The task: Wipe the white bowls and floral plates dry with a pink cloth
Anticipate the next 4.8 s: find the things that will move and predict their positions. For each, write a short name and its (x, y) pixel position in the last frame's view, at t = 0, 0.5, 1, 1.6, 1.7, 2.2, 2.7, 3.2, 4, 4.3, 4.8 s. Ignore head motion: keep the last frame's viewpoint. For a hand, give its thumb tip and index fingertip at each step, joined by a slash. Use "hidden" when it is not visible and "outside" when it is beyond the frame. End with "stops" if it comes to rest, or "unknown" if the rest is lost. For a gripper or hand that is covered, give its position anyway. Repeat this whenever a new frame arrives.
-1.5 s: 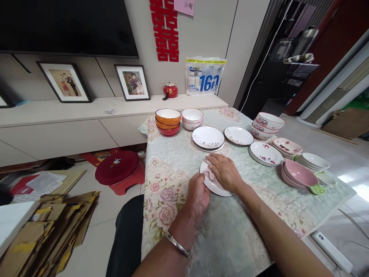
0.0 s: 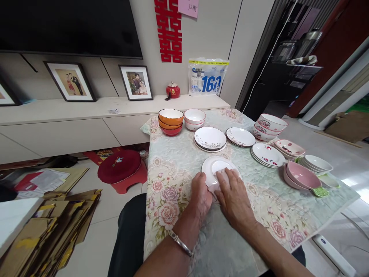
white floral plate with dark rim: (220, 175) (219, 173) (219, 172) (218, 174) (217, 173) (220, 175) (217, 171) (214, 170) (215, 169) stops
pink cloth: (217, 186) (212, 177) (227, 185) (210, 168) (212, 165) (228, 167) (234, 163) (236, 170) (239, 180) (241, 184) (232, 189)
left hand: (210, 173)/(209, 171) (209, 173)/(207, 171) (209, 172)/(209, 170) (209, 173)/(208, 170) (210, 173)/(208, 171) (208, 172)/(206, 174) (202, 171)/(202, 172) (200, 172)/(199, 172) (201, 171)/(200, 171) stops
right hand: (219, 187)/(218, 172) (211, 172)/(207, 162) (227, 178)/(221, 166) (210, 162)/(205, 157) (214, 161)/(210, 156) (230, 158)/(224, 157) (234, 157)/(231, 152) (233, 161)/(231, 157) (235, 158)/(229, 163) (232, 159)/(229, 161) (234, 159)/(232, 161)

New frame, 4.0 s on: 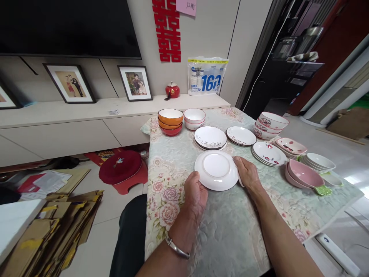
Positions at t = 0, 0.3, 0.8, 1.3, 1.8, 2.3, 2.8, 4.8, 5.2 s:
white floral plate with dark rim: (216, 169) (217, 171) (218, 168) (218, 165) (221, 161) (224, 156) (210, 169) (248, 136) (243, 134)
pink cloth: (240, 180) (241, 184) (230, 183) stops
left hand: (201, 171)/(201, 171) (201, 172)/(202, 170) (200, 171)/(201, 169) (201, 168)/(202, 163) (213, 168)/(210, 161) (193, 160)/(208, 159) (202, 169)/(206, 159) (216, 173)/(219, 170) (217, 174)/(219, 170)
right hand: (236, 157)/(230, 162) (232, 159)/(230, 160) (235, 158)/(233, 161) (233, 163)/(230, 158) (237, 159)/(236, 157) (234, 168)/(235, 163) (230, 181)/(224, 175) (261, 136)/(259, 138) (254, 141)/(254, 138)

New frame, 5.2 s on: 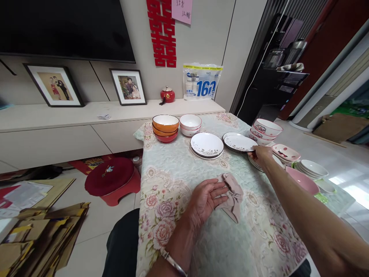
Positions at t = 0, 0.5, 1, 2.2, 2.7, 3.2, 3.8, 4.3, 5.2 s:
white floral plate with dark rim: (207, 144) (207, 144) (207, 144) (209, 145) (212, 161) (199, 166) (204, 183) (204, 181) (218, 189)
pink cloth: (232, 196) (232, 196) (232, 196) (232, 196) (232, 196) (232, 196) (230, 174) stops
left hand: (216, 185)/(217, 180) (216, 185)/(217, 180) (218, 185)/(218, 181) (218, 186)/(218, 180) (208, 172)/(208, 167) (194, 176)/(185, 164) (194, 184)/(192, 176) (199, 184)/(195, 175) (204, 182)/(201, 174)

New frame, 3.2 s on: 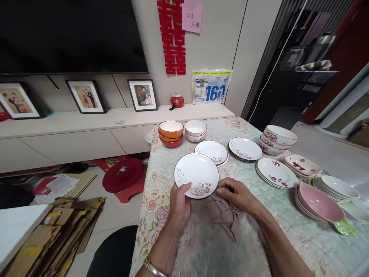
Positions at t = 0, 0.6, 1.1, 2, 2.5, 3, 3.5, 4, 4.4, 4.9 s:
white floral plate with dark rim: (196, 175) (199, 195) (200, 192) (214, 202) (212, 200) (215, 204) (219, 213) (222, 217) (223, 221) (223, 210)
pink cloth: (225, 212) (230, 186) (227, 188) (226, 189) (218, 187) (216, 184) (219, 184) (219, 184) (204, 197) (232, 186)
left hand: (192, 185)/(186, 171) (192, 193)/(191, 184) (197, 193)/(195, 183) (202, 192)/(201, 183) (202, 208)/(204, 182) (204, 213)/(209, 188) (205, 218)/(213, 193) (206, 221)/(214, 196) (206, 222)/(213, 202) (210, 215)/(211, 189)
right hand: (217, 191)/(218, 192) (232, 181)/(229, 172) (228, 179)/(225, 174) (229, 187)/(229, 185) (221, 188)/(218, 180) (218, 186)/(213, 181) (220, 185)/(217, 181) (221, 185)/(220, 182) (207, 195)/(203, 185) (234, 184)/(234, 183)

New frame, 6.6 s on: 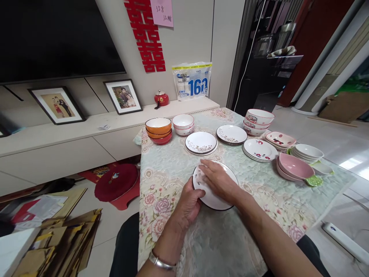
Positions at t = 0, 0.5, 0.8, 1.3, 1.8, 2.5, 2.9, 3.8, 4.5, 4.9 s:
white floral plate with dark rim: (216, 185) (218, 189) (218, 189) (218, 191) (217, 186) (223, 193) (223, 195) (227, 192) (226, 191) (219, 188)
pink cloth: (205, 176) (213, 168) (209, 174) (203, 180) (222, 167) (225, 165) (198, 184) (200, 178) (220, 167) (211, 165)
left hand: (207, 195)/(205, 175) (207, 199)/(209, 176) (206, 200)/(209, 177) (207, 200)/(209, 177) (207, 195)/(207, 174) (209, 200)/(211, 177) (209, 201)/(210, 184) (213, 198)/(214, 182) (211, 194)/(211, 176) (211, 199)/(210, 176)
right hand: (205, 177)/(198, 168) (214, 171)/(210, 167) (210, 173)/(207, 171) (206, 178)/(202, 175) (224, 166)/(224, 164) (225, 162)/(225, 162) (201, 181)/(195, 177) (204, 177)/(199, 173) (221, 166)/(220, 167) (211, 171)/(209, 162)

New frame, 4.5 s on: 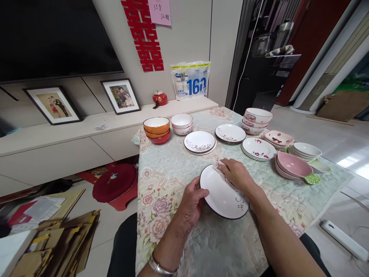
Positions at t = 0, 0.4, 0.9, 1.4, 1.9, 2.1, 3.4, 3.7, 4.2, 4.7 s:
pink cloth: (219, 166) (210, 164) (218, 159) (220, 164) (213, 170) (207, 175) (197, 186) (213, 173) (216, 167) (220, 162)
left hand: (210, 193)/(210, 176) (209, 199)/(209, 175) (209, 203)/(211, 174) (208, 202)/(210, 176) (205, 201)/(208, 177) (205, 201)/(209, 178) (206, 205)/(210, 184) (207, 203)/(210, 174) (209, 199)/(210, 178) (210, 203)/(214, 179)
right hand: (220, 166)/(219, 166) (210, 171)/(207, 161) (217, 165)/(216, 152) (220, 165)/(218, 162) (216, 171)/(213, 171) (211, 175)/(208, 176) (201, 184)/(198, 185) (215, 172)/(212, 171) (217, 167)/(214, 167) (223, 164)/(221, 163)

